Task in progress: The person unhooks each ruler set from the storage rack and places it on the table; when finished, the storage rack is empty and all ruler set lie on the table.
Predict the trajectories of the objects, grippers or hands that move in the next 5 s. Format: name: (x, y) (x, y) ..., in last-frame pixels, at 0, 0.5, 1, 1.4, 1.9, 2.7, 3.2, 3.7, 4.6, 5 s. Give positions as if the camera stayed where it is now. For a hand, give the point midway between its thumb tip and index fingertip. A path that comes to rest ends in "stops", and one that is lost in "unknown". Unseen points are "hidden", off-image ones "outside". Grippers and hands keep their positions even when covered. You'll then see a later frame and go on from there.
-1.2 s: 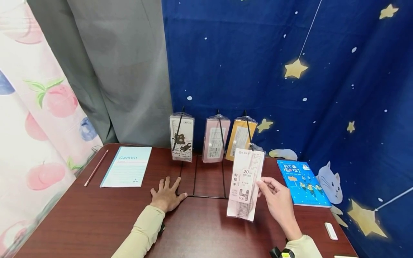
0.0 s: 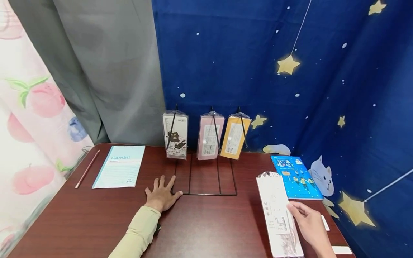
pale pink ruler set printed with 20: (279, 215) (286, 230) (287, 232) (287, 232) (279, 232) stops
yellow ruler set: (235, 137) (235, 137) (235, 137) (235, 137) (235, 137) (235, 137) (235, 137) (234, 136) (236, 141) (236, 146)
right hand: (285, 204) (291, 222) (294, 227) (295, 227) (284, 199) (250, 154) (242, 145) (239, 139) (238, 142) (239, 145)

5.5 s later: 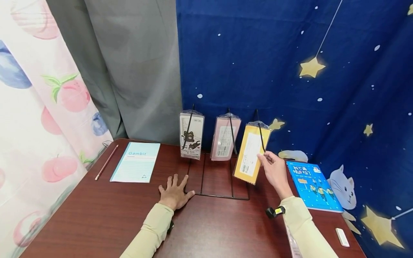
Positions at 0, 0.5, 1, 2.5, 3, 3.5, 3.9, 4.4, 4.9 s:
yellow ruler set: (252, 154) (252, 158) (253, 162) (256, 178) (257, 184) (260, 191) (267, 208) (274, 226) (274, 235)
right hand: (255, 154) (255, 158) (257, 162) (261, 176) (261, 183) (266, 189) (273, 204) (279, 219) (278, 229)

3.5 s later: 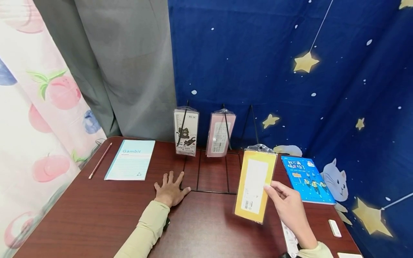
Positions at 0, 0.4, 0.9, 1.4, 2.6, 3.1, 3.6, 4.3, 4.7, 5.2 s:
yellow ruler set: (256, 186) (262, 203) (269, 220) (269, 229) (267, 232) stops
right hand: (261, 184) (268, 199) (273, 214) (273, 223) (273, 226) (256, 180) (239, 154) (227, 135) (225, 136) (225, 139)

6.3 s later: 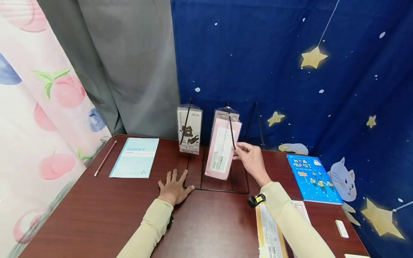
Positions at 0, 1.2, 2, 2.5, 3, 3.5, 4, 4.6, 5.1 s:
pink ruler set with white label: (223, 149) (225, 161) (227, 173) (228, 178) (228, 183) (229, 187) (241, 201) (243, 221) (240, 230)
right hand: (229, 147) (231, 158) (234, 169) (234, 174) (235, 179) (237, 184) (250, 196) (250, 214) (245, 226)

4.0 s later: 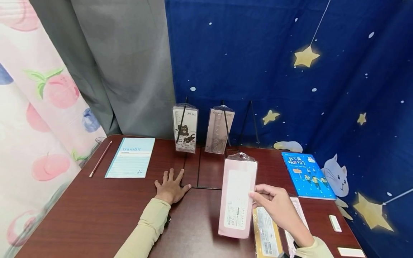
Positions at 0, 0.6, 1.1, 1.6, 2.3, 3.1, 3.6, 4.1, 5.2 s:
pink ruler set with white label: (237, 198) (239, 218) (237, 227) stops
beige-pink pack of clear rulers: (219, 131) (219, 131) (219, 131) (219, 131) (219, 131) (219, 131) (219, 131) (219, 131) (219, 143)
right hand: (246, 194) (246, 211) (241, 223) (242, 222) (246, 209) (233, 153) (229, 135) (224, 129) (226, 138)

